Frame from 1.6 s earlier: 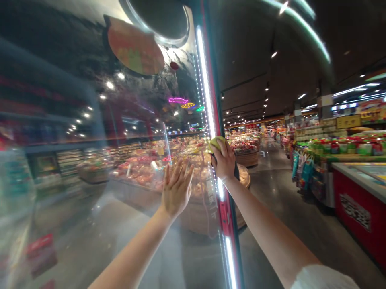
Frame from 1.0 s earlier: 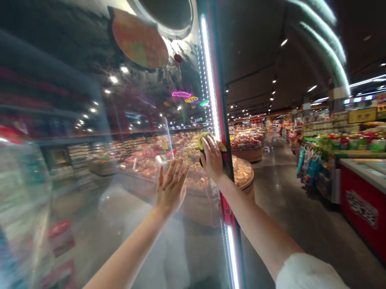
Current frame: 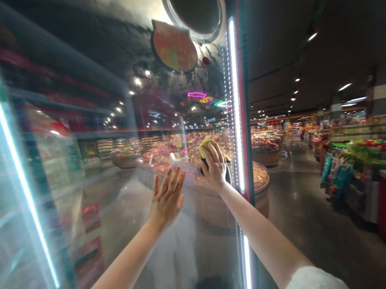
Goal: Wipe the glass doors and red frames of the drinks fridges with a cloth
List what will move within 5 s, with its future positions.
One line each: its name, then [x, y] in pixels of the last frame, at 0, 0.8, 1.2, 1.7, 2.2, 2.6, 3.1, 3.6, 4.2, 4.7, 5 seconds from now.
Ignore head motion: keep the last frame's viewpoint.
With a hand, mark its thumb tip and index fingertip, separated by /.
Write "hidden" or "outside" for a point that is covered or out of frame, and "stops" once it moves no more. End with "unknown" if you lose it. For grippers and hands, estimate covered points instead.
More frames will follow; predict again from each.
yellow and dark grey cleaning cloth: [212, 155] [211, 170] [199, 181] [187, 183] [167, 188] [145, 182] [130, 186] [104, 191] [128, 186] [116, 201] [55, 211]
left hand: [182, 194]/[184, 173] [166, 202]/[163, 182] [159, 207]/[157, 186] [140, 218]/[137, 194] [122, 226]/[116, 202] [107, 229]/[98, 205] [87, 239]/[70, 215] [75, 239]/[50, 216] [154, 192]/[145, 172] [137, 208]/[133, 187] [97, 205]/[84, 186]
right hand: [204, 162]/[203, 150] [201, 175]/[196, 164] [191, 188]/[180, 180] [175, 191]/[164, 180] [156, 197]/[138, 191] [131, 196]/[115, 185] [116, 200]/[99, 188] [96, 197]/[98, 170] [158, 191]/[153, 180] [149, 209]/[141, 196] [145, 210]/[137, 197]

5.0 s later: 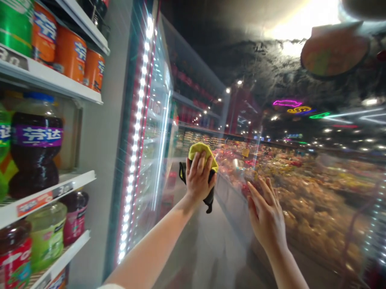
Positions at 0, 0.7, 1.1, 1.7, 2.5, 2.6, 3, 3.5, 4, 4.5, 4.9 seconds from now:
yellow and dark grey cleaning cloth: [200, 165] [203, 164] [188, 172] [175, 167] [150, 170] [157, 173] [143, 168] [133, 170] [150, 174] [162, 191] [164, 184]
left hand: [216, 174]/[215, 157] [214, 174]/[217, 158] [199, 177]/[200, 162] [187, 172]/[187, 157] [162, 169]/[157, 155] [170, 179]/[170, 164] [151, 167]/[152, 156] [148, 176]/[145, 162] [161, 181]/[160, 166] [171, 200]/[173, 186] [177, 191]/[174, 177]
right hand: [251, 198]/[246, 183] [247, 196]/[240, 184] [238, 199]/[233, 188] [230, 201]/[225, 184] [226, 200]/[223, 181] [225, 202]/[223, 183] [228, 203]/[226, 184] [225, 205]/[224, 184] [226, 202]/[223, 184] [228, 200]/[225, 182] [230, 199]/[227, 183]

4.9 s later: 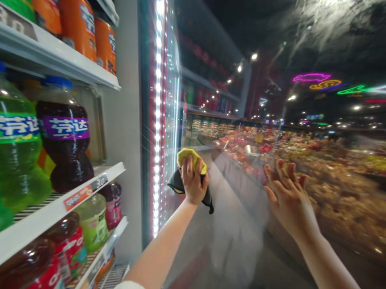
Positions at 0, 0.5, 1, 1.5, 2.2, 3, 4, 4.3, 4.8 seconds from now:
yellow and dark grey cleaning cloth: [190, 171] [213, 173] [234, 178] [254, 179] [264, 191] [298, 186] [332, 193] [350, 229] [373, 244]
left hand: [204, 178]/[200, 163] [225, 181]/[224, 165] [250, 190]/[251, 173] [272, 194]/[274, 175] [283, 204]/[294, 188] [326, 208]/[325, 187] [358, 217]/[373, 195] [366, 246]/outside outside
right hand: [269, 185]/[264, 168] [279, 190]/[271, 176] [307, 209]/[298, 194] [324, 218]/[310, 201] [370, 243]/[345, 219] outside outside outside outside

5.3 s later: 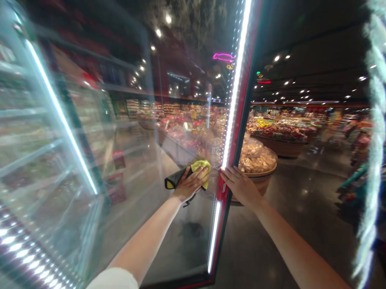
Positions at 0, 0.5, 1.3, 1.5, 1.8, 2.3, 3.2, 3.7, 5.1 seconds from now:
yellow and dark grey cleaning cloth: [193, 175] [204, 168] [229, 137] [226, 158] [228, 153] [241, 91] [223, 178] [213, 178] [181, 189]
left hand: [201, 180]/[212, 174] [212, 172]/[222, 165] [241, 149]/[251, 134] [236, 166]/[247, 156] [237, 163]/[251, 155] [255, 103]/[267, 86] [225, 182]/[237, 175] [216, 185]/[224, 175] [187, 197]/[190, 186]
right hand: [229, 181]/[219, 175] [237, 184]/[228, 177] [257, 180]/[246, 170] [263, 179]/[253, 168] [266, 175]/[256, 162] [272, 158]/[264, 146] [262, 182]/[254, 171] [253, 186]/[246, 175] [208, 203]/[198, 191]

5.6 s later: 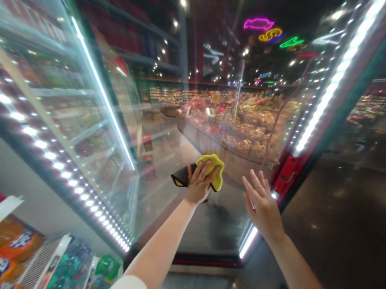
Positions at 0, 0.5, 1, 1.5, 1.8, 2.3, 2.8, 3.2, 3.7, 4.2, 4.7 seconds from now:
yellow and dark grey cleaning cloth: [204, 173] [185, 171] [167, 181] [156, 188] [155, 182] [133, 182] [115, 183] [130, 174] [105, 177] [87, 187] [96, 212]
left hand: [212, 181]/[219, 171] [198, 178]/[199, 166] [178, 186]/[177, 171] [166, 188]/[159, 174] [162, 187]/[161, 175] [145, 183]/[137, 172] [128, 181]/[113, 171] [138, 176]/[135, 164] [117, 174]/[100, 164] [87, 190]/[77, 177] [104, 205]/[89, 198]
right hand: [246, 194]/[242, 177] [235, 190]/[230, 175] [224, 194]/[218, 179] [206, 191]/[194, 177] [193, 192]/[180, 179] [193, 195]/[181, 182] [195, 194]/[180, 183] [167, 200]/[152, 188] [142, 194]/[128, 184] stops

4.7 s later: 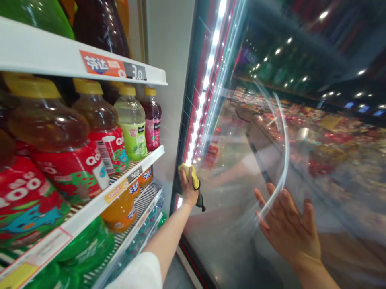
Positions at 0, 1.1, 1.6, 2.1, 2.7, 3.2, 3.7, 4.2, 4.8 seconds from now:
yellow and dark grey cleaning cloth: [191, 180] [192, 164] [206, 171] [229, 175] [258, 189] [275, 204] [308, 222] [329, 234] outside
left hand: [196, 178]/[192, 165] [200, 159]/[197, 146] [217, 170]/[222, 160] [245, 180]/[251, 167] [269, 196]/[287, 185] [292, 215]/[316, 207] [326, 236]/[369, 238] [352, 252]/outside outside
right hand: [259, 212]/[256, 192] [275, 241]/[267, 233] [275, 226]/[261, 211] [300, 244]/[291, 224] [334, 279]/[319, 254] outside outside outside outside

